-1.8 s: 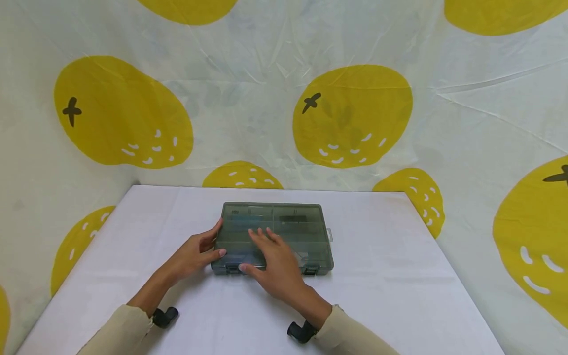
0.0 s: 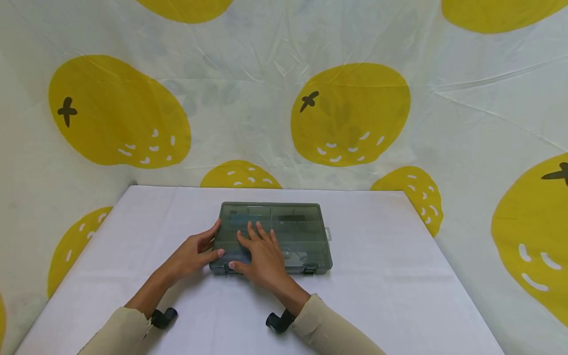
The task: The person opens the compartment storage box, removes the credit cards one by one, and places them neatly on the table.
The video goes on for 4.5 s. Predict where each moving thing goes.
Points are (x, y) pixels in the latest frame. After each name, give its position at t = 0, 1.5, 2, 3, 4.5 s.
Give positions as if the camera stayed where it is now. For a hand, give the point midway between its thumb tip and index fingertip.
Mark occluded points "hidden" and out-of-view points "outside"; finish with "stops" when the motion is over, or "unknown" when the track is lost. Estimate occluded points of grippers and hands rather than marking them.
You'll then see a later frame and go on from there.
translucent gray storage box lid: (271, 235) (271, 235) (271, 235) (271, 234) (273, 204)

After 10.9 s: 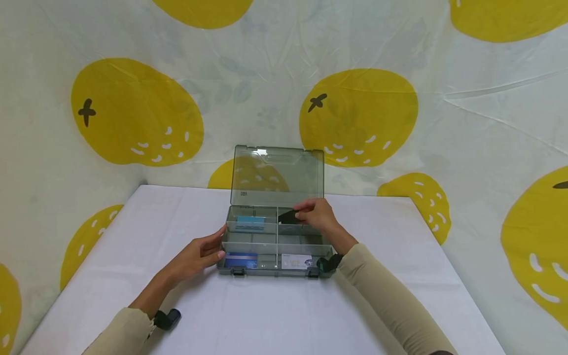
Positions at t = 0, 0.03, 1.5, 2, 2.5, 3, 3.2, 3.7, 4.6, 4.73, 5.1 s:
black credit card: (290, 218) (290, 218) (342, 202) (343, 209) (342, 213) stops
right hand: (301, 213) (302, 212) (360, 198) (360, 204) (360, 209) (361, 209) (356, 211) (341, 228) (309, 252) (306, 253) (301, 254)

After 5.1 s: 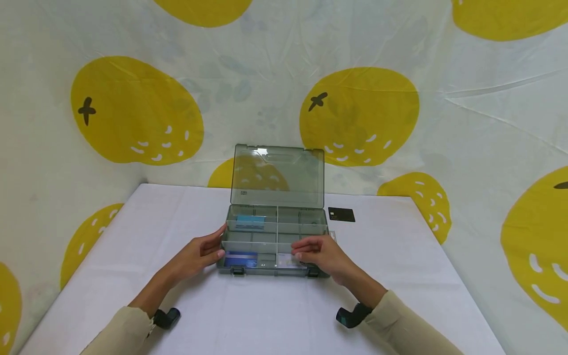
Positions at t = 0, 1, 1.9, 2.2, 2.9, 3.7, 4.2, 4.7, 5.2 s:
white credit card: (293, 260) (292, 257) (291, 257) (293, 255) (318, 232) (345, 215) (348, 223) (345, 231) (343, 233)
right hand: (301, 253) (306, 247) (302, 256) (308, 252) (338, 227) (364, 211) (366, 218) (362, 226) (365, 219)

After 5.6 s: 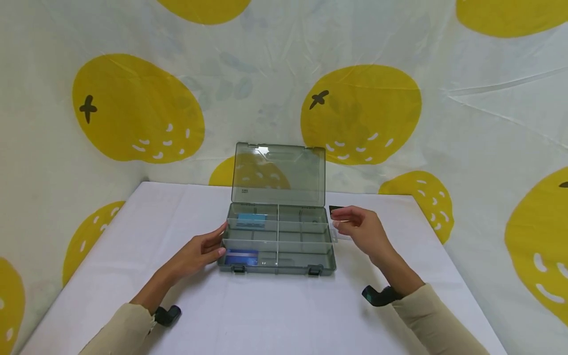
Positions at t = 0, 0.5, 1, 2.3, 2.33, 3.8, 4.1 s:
dark blue credit card: (241, 257) (241, 257) (241, 257) (237, 255) (237, 255) (242, 247) (260, 239)
right hand: (339, 219) (297, 237) (263, 249) (244, 248) (244, 248) (257, 244) (274, 236)

